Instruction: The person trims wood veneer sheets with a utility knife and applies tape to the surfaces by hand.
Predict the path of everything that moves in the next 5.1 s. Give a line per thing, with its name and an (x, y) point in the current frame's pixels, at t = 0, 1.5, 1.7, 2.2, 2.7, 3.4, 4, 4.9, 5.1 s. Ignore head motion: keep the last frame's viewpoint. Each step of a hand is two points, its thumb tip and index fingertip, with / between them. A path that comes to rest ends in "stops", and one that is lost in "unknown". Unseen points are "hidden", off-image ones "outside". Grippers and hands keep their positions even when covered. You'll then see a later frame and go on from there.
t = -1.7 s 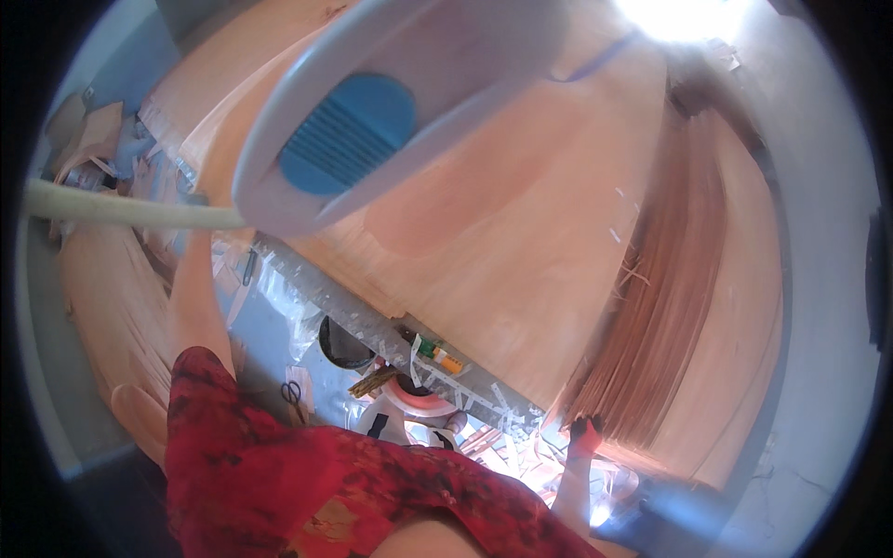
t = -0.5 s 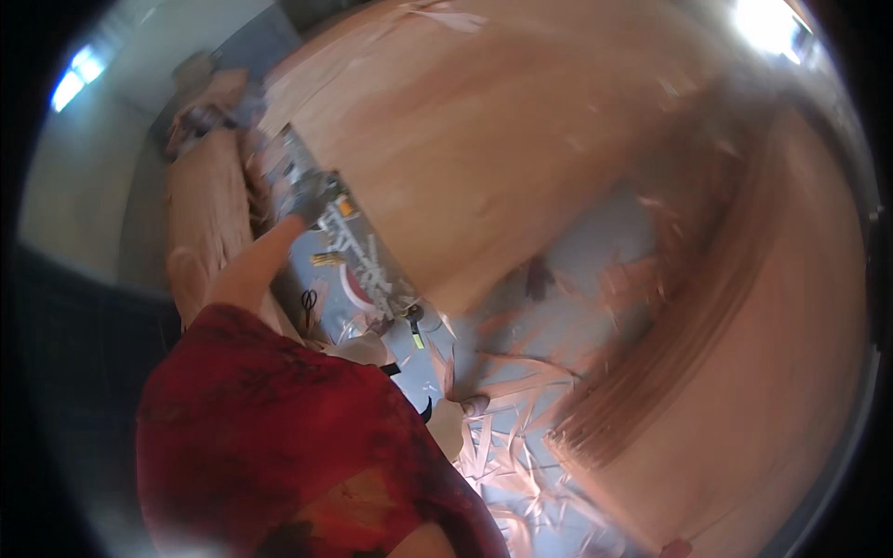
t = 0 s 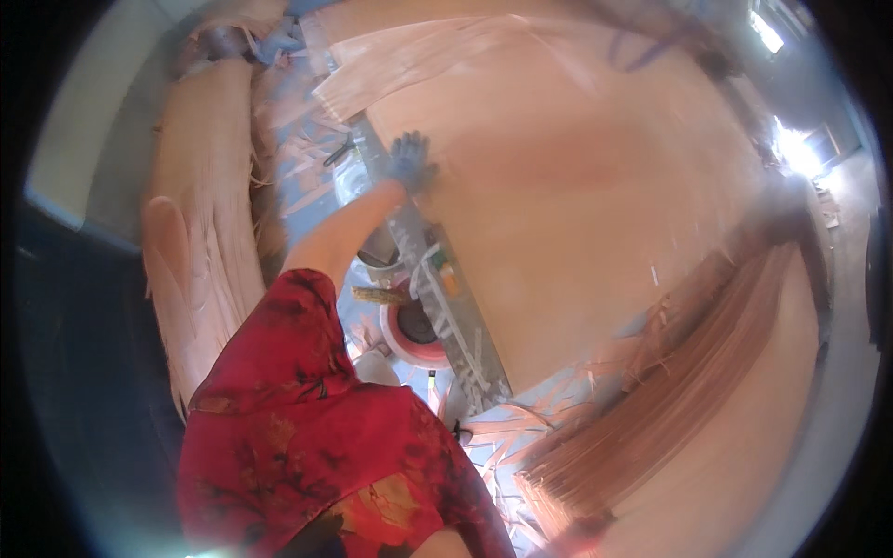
large smooth veneer sheet: (572, 223) (629, 269) (614, 277) (596, 282) (614, 296) (695, 416) (703, 505) (696, 548) (695, 548)
long thin bamboo stick: hidden hidden hidden (430, 292) (444, 328) outside outside stops
left hand: (434, 167)/(424, 137) (576, 401)/(592, 393) (544, 400)/(553, 391) (458, 279)/(452, 289) (469, 331)/(466, 338) (533, 469)/(540, 454) (586, 423)/(601, 418) (627, 508)/(631, 494) (619, 521)/(622, 506)
right hand: (610, 518)/(609, 508) (471, 315)/(457, 300) (462, 318)/(451, 303) (441, 308)/(432, 304) (526, 266)/(565, 283) (680, 518)/(695, 499) outside outside outside

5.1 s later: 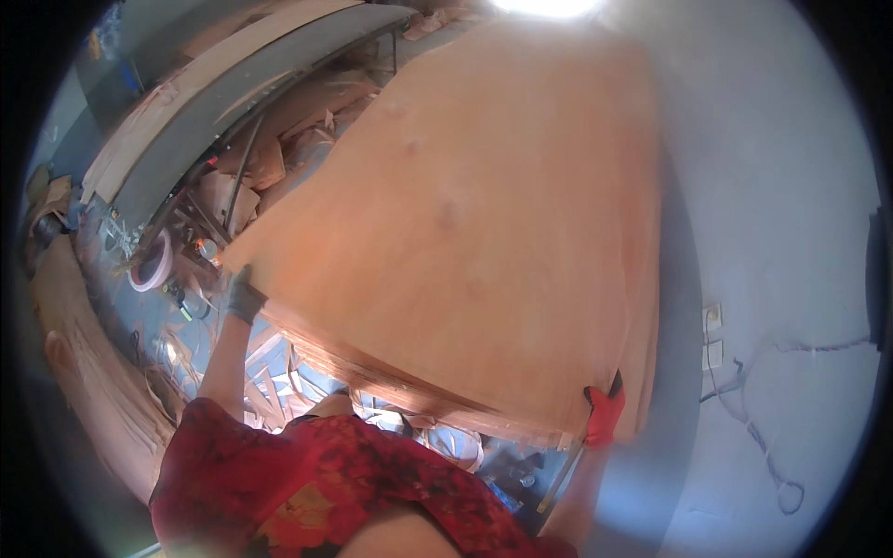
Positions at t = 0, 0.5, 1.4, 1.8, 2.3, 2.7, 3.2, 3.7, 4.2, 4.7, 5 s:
large smooth veneer sheet: (474, 237) (472, 249) (465, 252) (480, 248) (478, 255) (482, 288) (464, 310) (483, 262) (483, 243) (489, 225) (489, 225)
long thin bamboo stick: (567, 467) (566, 458) (566, 447) (579, 434) (565, 442) (553, 449) (545, 466) (535, 468) (535, 468) (687, 282) (535, 244)
left hand: (249, 264)/(258, 256) (281, 291)/(286, 286) (283, 298)/(288, 296) (284, 301)/(290, 303) (277, 302)/(281, 303) (276, 303)/(277, 298) (261, 297)/(255, 294) (344, 315)/(329, 287) (340, 312)/(325, 284) (353, 316)/(336, 288) (334, 306)/(328, 283)
right hand: (592, 392)/(611, 364) (588, 383)/(608, 361) (578, 374)/(602, 357) (587, 371)/(606, 357) (571, 384)/(595, 369) (566, 382)/(589, 365) (563, 389)/(589, 373) (556, 467)/(552, 466) (602, 470)/(597, 476) (638, 417)/(632, 418) (527, 349)/(517, 344)

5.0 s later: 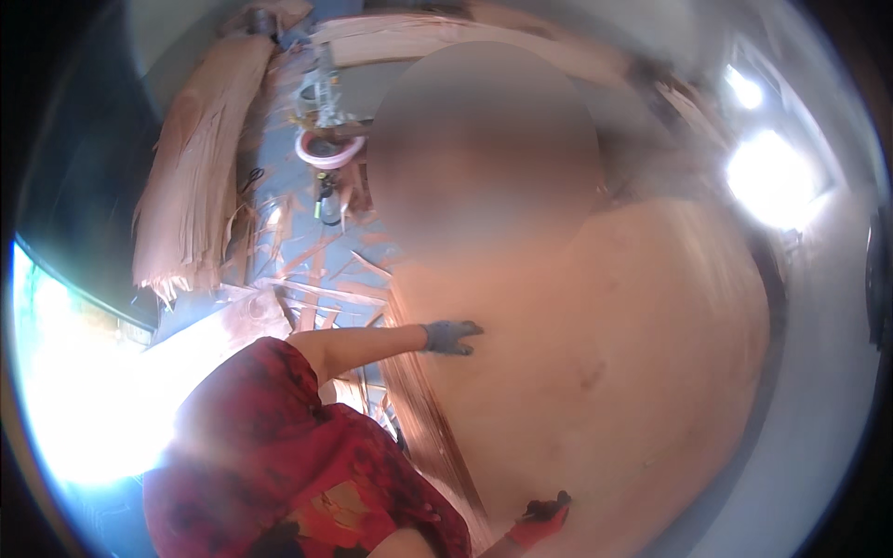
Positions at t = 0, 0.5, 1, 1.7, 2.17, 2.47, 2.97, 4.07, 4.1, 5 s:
long thin bamboo stick: (646, 448) (473, 203) (420, 100) (408, 61) (334, 46) (345, 21) (383, 25) (358, 35) (358, 35) (337, 44)
large split veneer sheet with ragged edges: (467, 49) (467, 49) (467, 49) (467, 49) (467, 49) (467, 49) (467, 49) (408, 100) (407, 99) (423, 78)
left hand: (469, 355)/(478, 331) (342, 227)/(347, 225) (350, 131)/(349, 134) (311, 105)/(313, 108) (264, 92)/(265, 94) (292, 58)/(293, 62) (362, 44)/(366, 44) (381, 44)/(381, 49) (381, 43)/(382, 48) (375, 9)/(380, 12)
right hand: (569, 505)/(563, 495) (503, 283)/(491, 288) (429, 143)/(435, 140) (461, 117)/(474, 119) (377, 113)/(400, 111) (376, 117)/(400, 114) (368, 104)/(387, 101) (336, 41)/(346, 43) (334, 44)/(344, 45) (326, 49)/(329, 52)

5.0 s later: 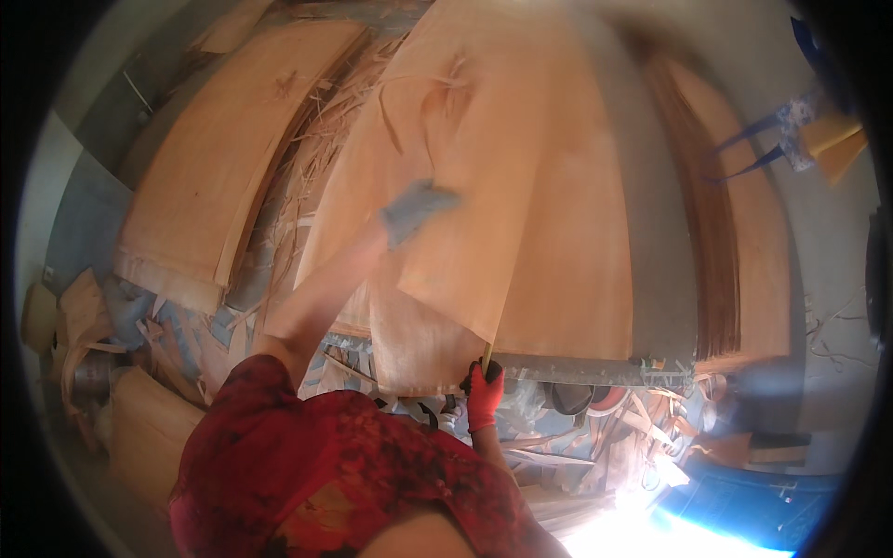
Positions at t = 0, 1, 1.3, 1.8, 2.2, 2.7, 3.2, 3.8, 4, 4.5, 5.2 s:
long thin bamboo stick: (491, 342) (494, 389) (503, 393) (515, 399) (543, 426) (600, 446) (668, 436) (671, 449) (665, 446) (662, 403) (660, 409)
large split veneer sheet with ragged edges: (488, 195) (458, 208) (458, 193) (461, 188) (459, 200) (471, 215) (500, 238) (522, 252) (508, 245) (504, 226) (533, 225)
left hand: (450, 206)/(454, 198) (382, 243)/(366, 227) (476, 229)/(467, 193) (546, 210)/(511, 177) (593, 214)/(555, 183) (643, 245)/(604, 208) (695, 278)/(663, 244) (651, 309)/(637, 277) (507, 293)/(482, 264) (476, 242)/(449, 216) (501, 221)/(481, 195)
right hand: (475, 365)/(483, 360) (490, 329)/(489, 333) (497, 323)/(497, 330) (511, 322)/(512, 331) (549, 342)/(548, 349) (605, 367)/(603, 372) (669, 376)/(665, 379) (671, 396)/(668, 399) (666, 393)/(661, 396) (662, 349)/(657, 353) (664, 358)/(659, 359)

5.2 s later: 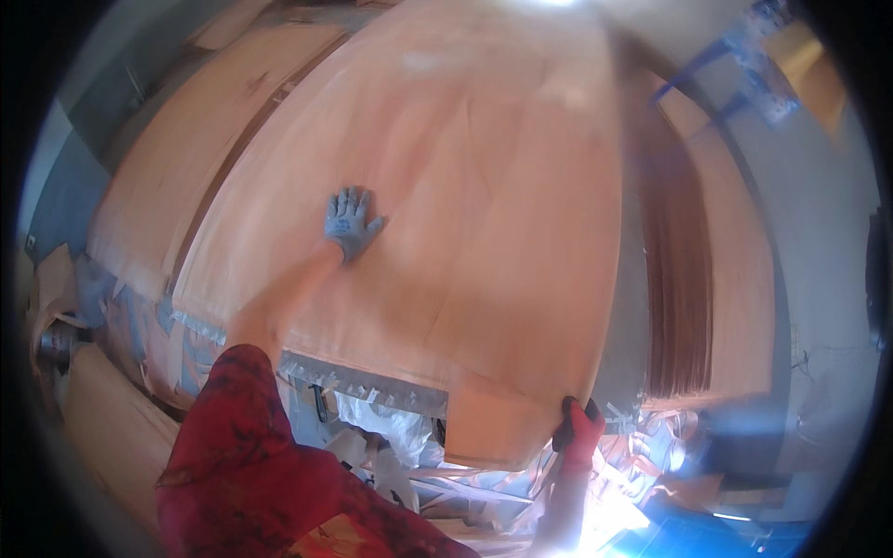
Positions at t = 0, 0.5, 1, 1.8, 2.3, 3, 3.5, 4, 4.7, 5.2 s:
long thin bamboo stick: (554, 469) (628, 474) (672, 424) (681, 430) (662, 428) (729, 376) (749, 355) (744, 378) stops
large split veneer sheet with ragged edges: (446, 230) (488, 250) (511, 250) (523, 266) (523, 270) (552, 274) (528, 257) (516, 252) (516, 252) (553, 276)
left hand: (382, 219)/(365, 191) (437, 264)/(416, 233) (482, 269)/(461, 241) (481, 266)/(459, 237) (587, 384)/(587, 358) (579, 383)/(577, 357) (585, 386)/(587, 363) (550, 402)/(540, 397) (450, 461)/(456, 462) (578, 442)/(574, 441)
right hand: (572, 401)/(568, 401) (619, 418)/(615, 420) (663, 402)/(659, 389) (662, 456)/(656, 450) (642, 448)/(634, 447) (695, 409)/(689, 407) (724, 392)/(720, 387) (735, 366)/(740, 350) (657, 386)/(652, 374) (635, 406)/(624, 403)

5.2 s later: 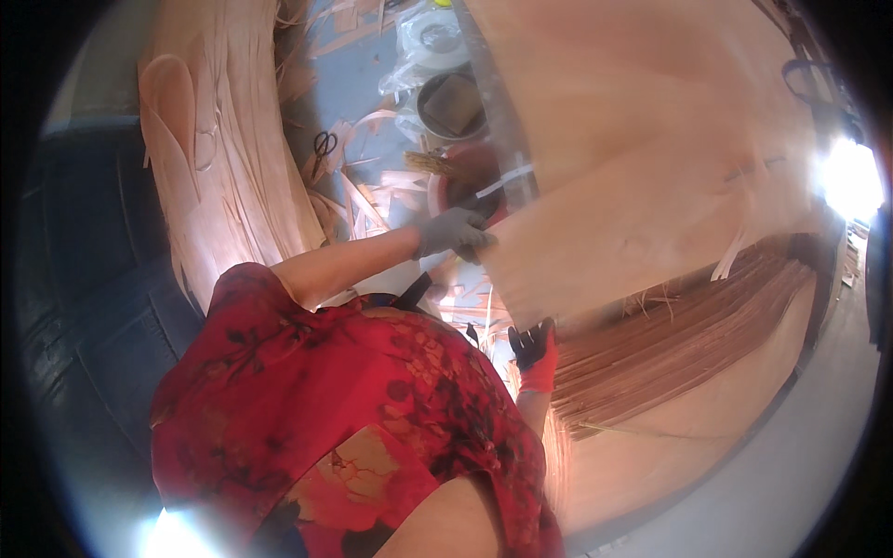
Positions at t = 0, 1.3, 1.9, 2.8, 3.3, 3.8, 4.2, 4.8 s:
large split veneer sheet with ragged edges: (642, 160) (653, 143) (653, 143) (685, 181) (693, 278) (753, 286) (772, 228) (812, 237)
green-handled utility knife: hidden (561, 174) (535, 175) (580, 314) (673, 397) (704, 321) (743, 299) (796, 237)
strip of white tape: (502, 183) (502, 183) (492, 169) (532, 275) (648, 395) (660, 335) (686, 286) (758, 292)
left hand: (494, 239)/(489, 242) (523, 132)/(542, 128) (492, 140)/(505, 136) (619, 176)/(631, 156) (639, 357)/(642, 348) (674, 404)/(669, 399) (730, 313)/(728, 308) (787, 271)/(782, 265)
right hand: (552, 324)/(547, 313) (551, 195)/(576, 168) (533, 188)/(548, 158) (587, 337)/(587, 312) (676, 412)/(678, 398) (702, 333)/(708, 317) (733, 306)/(734, 301) (792, 236)/(795, 232)

